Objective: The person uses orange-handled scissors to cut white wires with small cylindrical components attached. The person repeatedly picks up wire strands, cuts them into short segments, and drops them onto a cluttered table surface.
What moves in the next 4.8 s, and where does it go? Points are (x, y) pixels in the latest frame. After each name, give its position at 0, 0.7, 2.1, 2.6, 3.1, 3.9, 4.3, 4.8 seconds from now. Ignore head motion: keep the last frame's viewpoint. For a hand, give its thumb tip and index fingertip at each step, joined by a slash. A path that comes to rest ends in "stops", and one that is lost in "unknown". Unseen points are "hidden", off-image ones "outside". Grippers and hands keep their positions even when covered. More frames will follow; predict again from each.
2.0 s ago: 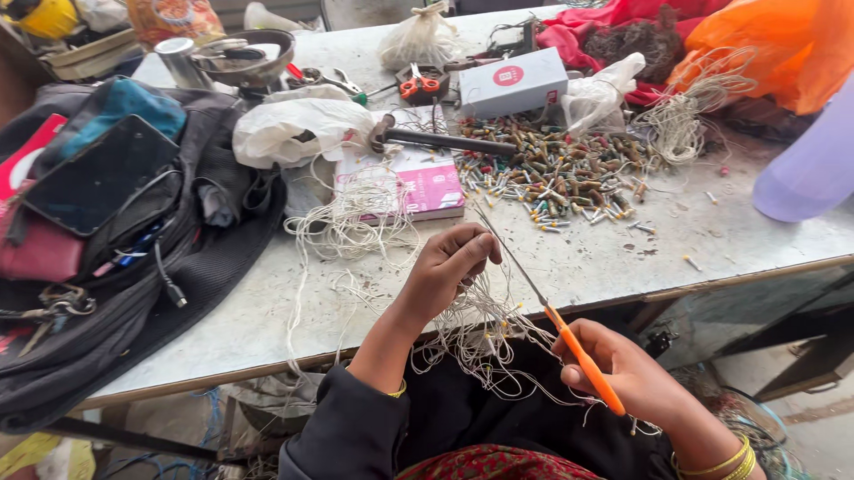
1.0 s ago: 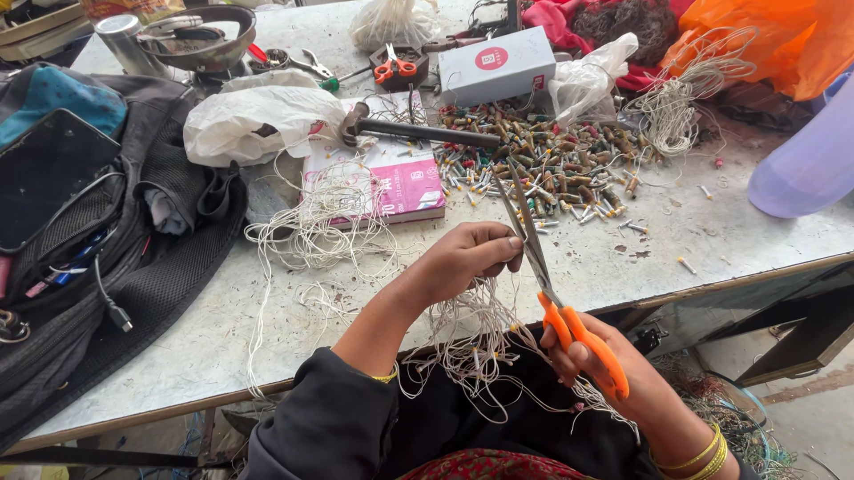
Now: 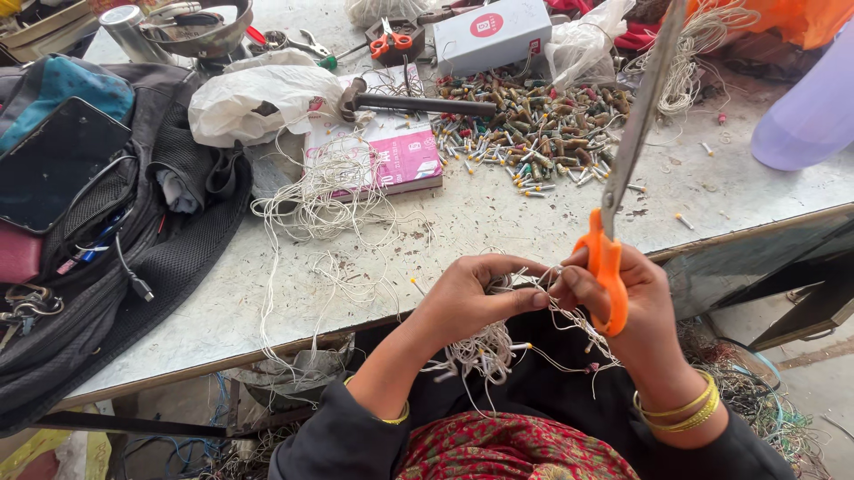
large orange-handled scissors: (610, 207) (564, 278) (531, 251) (562, 237) (550, 249) (531, 261) (520, 259) (623, 243)
tangled bunch of white wires with small components: (488, 340) (471, 281) (484, 305) (490, 300) (499, 307) (498, 347) (496, 347) (541, 365)
left hand: (540, 302)/(543, 282) (445, 174)/(453, 198) (502, 205)/(504, 216) (495, 203)/(493, 220) (480, 221)/(479, 247) (502, 291)/(479, 301) (483, 292)/(492, 276) (552, 339)/(553, 303)
right hand: (575, 275)/(571, 264) (582, 344)/(564, 327) (561, 288)/(527, 302) (554, 284)/(547, 276) (541, 299)/(540, 282) (530, 328)/(521, 303) (518, 335)/(511, 306) (567, 317)/(575, 282)

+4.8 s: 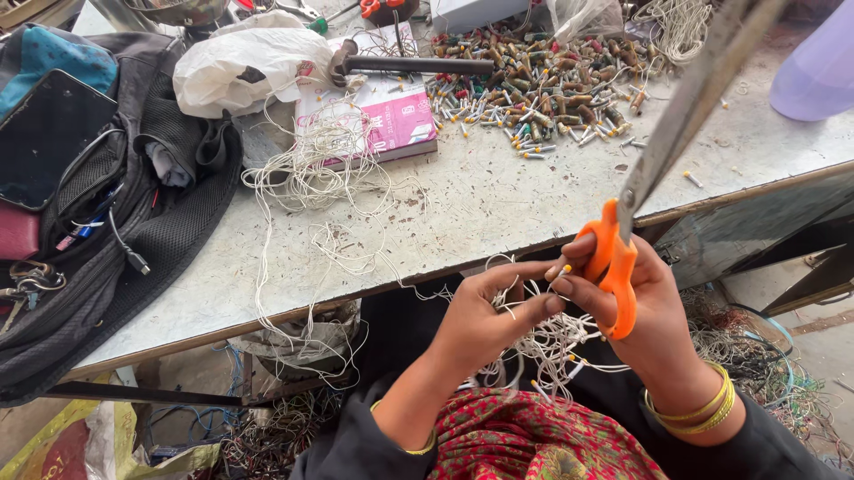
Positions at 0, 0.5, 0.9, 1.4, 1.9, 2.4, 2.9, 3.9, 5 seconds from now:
large orange-handled scissors: (626, 207) (570, 214) (534, 230) (537, 224) (559, 203) (535, 231) (580, 187) (556, 217) (527, 215)
tangled bunch of white wires with small components: (540, 333) (491, 266) (477, 260) (476, 262) (482, 252) (476, 248) (489, 297) (468, 257) (480, 271)
left hand: (552, 307)/(554, 271) (481, 185)/(486, 198) (481, 174)/(486, 178) (492, 180)/(489, 182) (483, 164)/(486, 176) (450, 156)/(460, 176) (502, 251)/(479, 268) (442, 176)/(448, 186) (511, 193)/(494, 197)
right hand: (568, 284)/(576, 249) (575, 287)/(561, 247) (555, 303)/(541, 275) (554, 282)/(540, 266) (557, 252)/(548, 247) (528, 292)/(533, 262) (561, 251)/(550, 240) (569, 293)/(547, 262) (561, 258)/(520, 273)

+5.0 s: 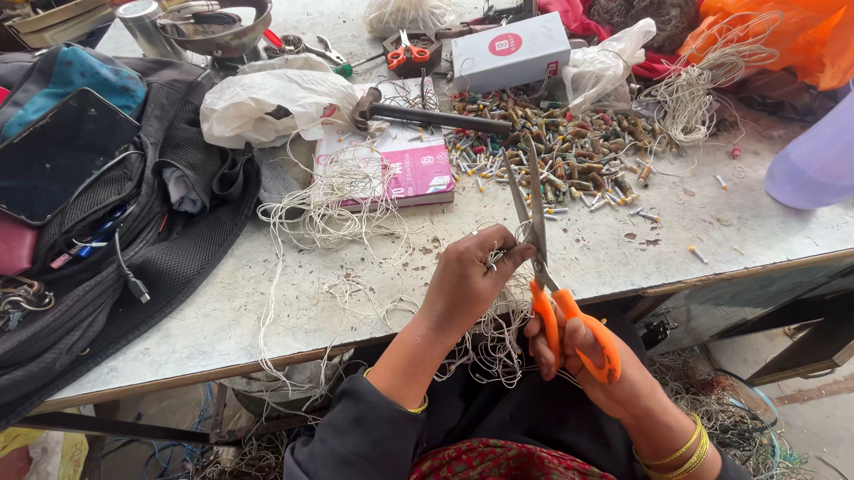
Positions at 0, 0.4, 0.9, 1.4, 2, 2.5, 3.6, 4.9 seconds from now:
large orange-handled scissors: (542, 275) (596, 264) (533, 256) (536, 101) (404, 179) (460, 97) (511, 236) (503, 211)
tangled bunch of white wires with small components: (494, 327) (500, 311) (494, 309) (410, 207) (407, 242) (417, 223) (430, 225) (446, 250)
left hand: (530, 253)/(512, 255) (507, 227)/(494, 244) (487, 211)/(489, 239) (353, 74)/(369, 103) (391, 110)/(394, 128) (437, 142)/(443, 155) (431, 148)/(434, 139) (459, 162)/(460, 153)
right hand: (576, 322)/(531, 330) (580, 320)/(575, 305) (530, 302)/(557, 299) (514, 175)/(514, 161) (429, 213)/(435, 183) (451, 152)/(454, 131) (551, 260)/(518, 290) (515, 237)/(503, 257)

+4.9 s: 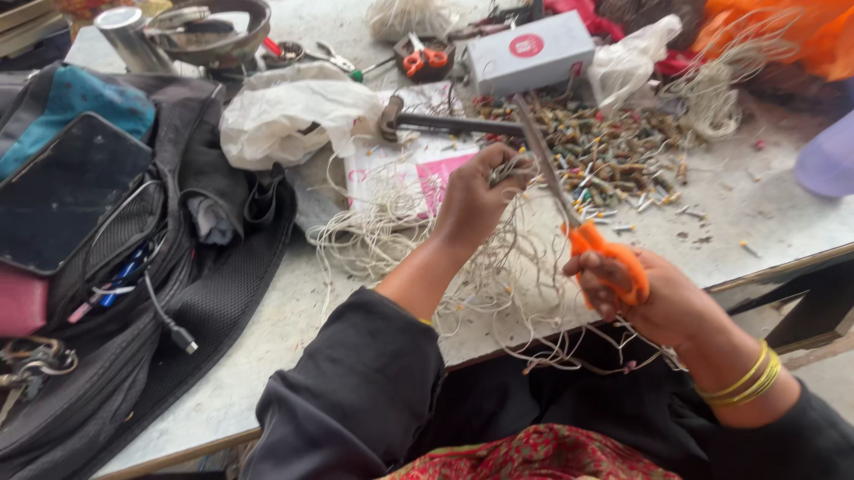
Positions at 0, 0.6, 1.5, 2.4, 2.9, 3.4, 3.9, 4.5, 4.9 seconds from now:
large orange-handled scissors: (574, 224) (476, 266) (585, 123) (625, 201) (627, 227) (618, 239) (611, 240) (600, 240) (600, 226)
tangled bunch of white wires with small components: (514, 267) (497, 242) (529, 256) (514, 257) (522, 256) (526, 258) (535, 255) stops
left hand: (523, 176)/(524, 166) (504, 164)/(500, 168) (550, 215)/(544, 185) (515, 179)/(520, 181) (523, 182)/(530, 174) (543, 188)/(546, 173) (549, 190)/(552, 174) stops
right hand: (595, 251)/(571, 269) (505, 302)/(505, 278) (552, 184)/(560, 161) (624, 235)/(613, 234) (617, 295)/(651, 269) (620, 292)/(614, 277) (616, 296)/(610, 283) (598, 287)/(594, 276) (600, 275)/(600, 280)

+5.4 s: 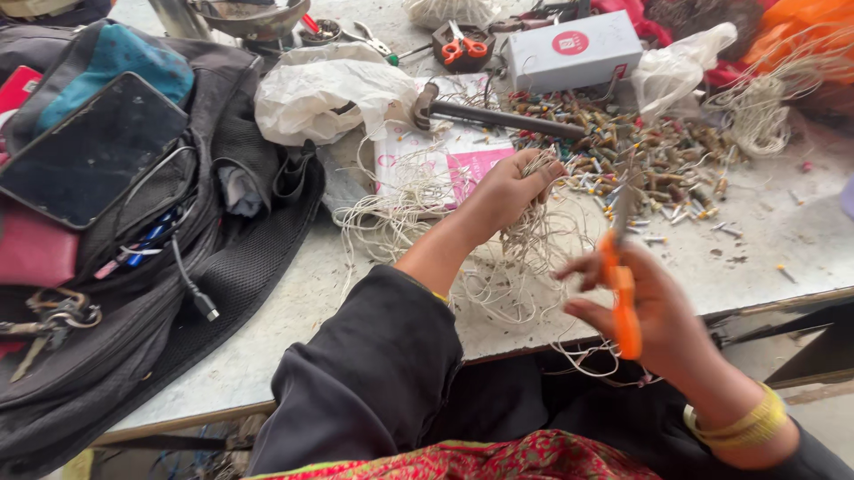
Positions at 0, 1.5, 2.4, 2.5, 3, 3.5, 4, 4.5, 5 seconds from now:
large orange-handled scissors: (615, 243) (679, 134) (668, 284) (649, 280) (626, 249) (644, 224) (572, 215) (687, 137) (711, 151)
tangled bunch of white wires with small components: (534, 240) (546, 235) (547, 246) (547, 249) (552, 259) (548, 252) (537, 264) (576, 233) (567, 233)
left hand: (561, 167)/(548, 184) (571, 189)/(577, 168) (570, 172)/(564, 170) (577, 178)/(572, 177) (590, 199)/(585, 191) (560, 169)/(557, 177) (555, 190)/(543, 180) (582, 197)/(567, 181) (577, 192)/(572, 189)
right hand: (573, 309)/(586, 274) (599, 176)/(624, 171) (690, 345)/(672, 334) (669, 343)/(656, 334) (639, 300)/(625, 308) (634, 285)/(630, 277) (544, 251)/(583, 225) (610, 187)/(633, 170) (632, 199)/(649, 183)

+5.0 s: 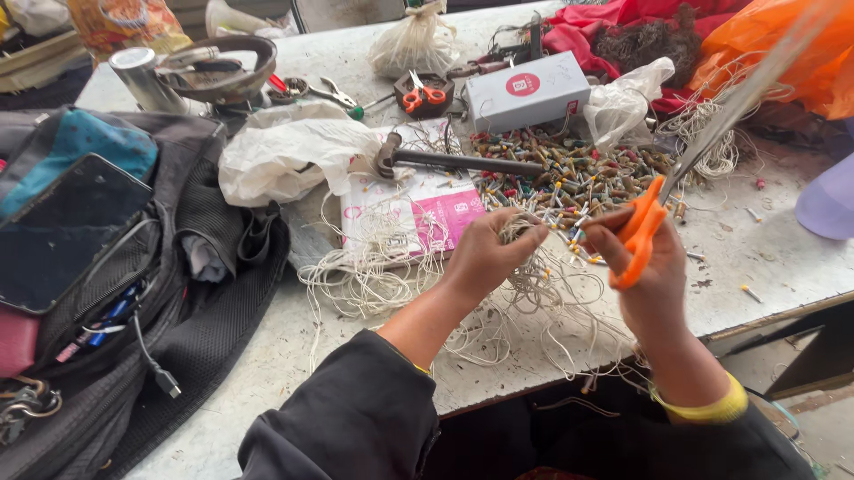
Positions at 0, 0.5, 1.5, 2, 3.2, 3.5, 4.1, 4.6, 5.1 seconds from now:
large orange-handled scissors: (664, 189) (646, 310) (613, 293) (606, 280) (593, 213) (656, 186) (652, 304) (620, 300) (614, 291)
tangled bunch of white wires with small components: (539, 273) (531, 284) (540, 285) (542, 289) (542, 284) (559, 293) (540, 278) (556, 291) (561, 289)
left hand: (543, 234)/(540, 230) (533, 228)/(539, 216) (551, 235)/(548, 236) (556, 235)/(554, 231) (548, 229)/(548, 231) (571, 259)/(566, 249) (542, 227)/(544, 221) (566, 251)/(565, 241) (567, 256)/(566, 246)
right hand: (597, 238)/(611, 222) (653, 375)/(652, 348) (608, 360)/(614, 334) (605, 340)/(607, 332) (568, 261)/(569, 255) (605, 231)/(605, 228) (667, 384)/(651, 347) (638, 369)/(625, 352) (632, 354)/(612, 346)

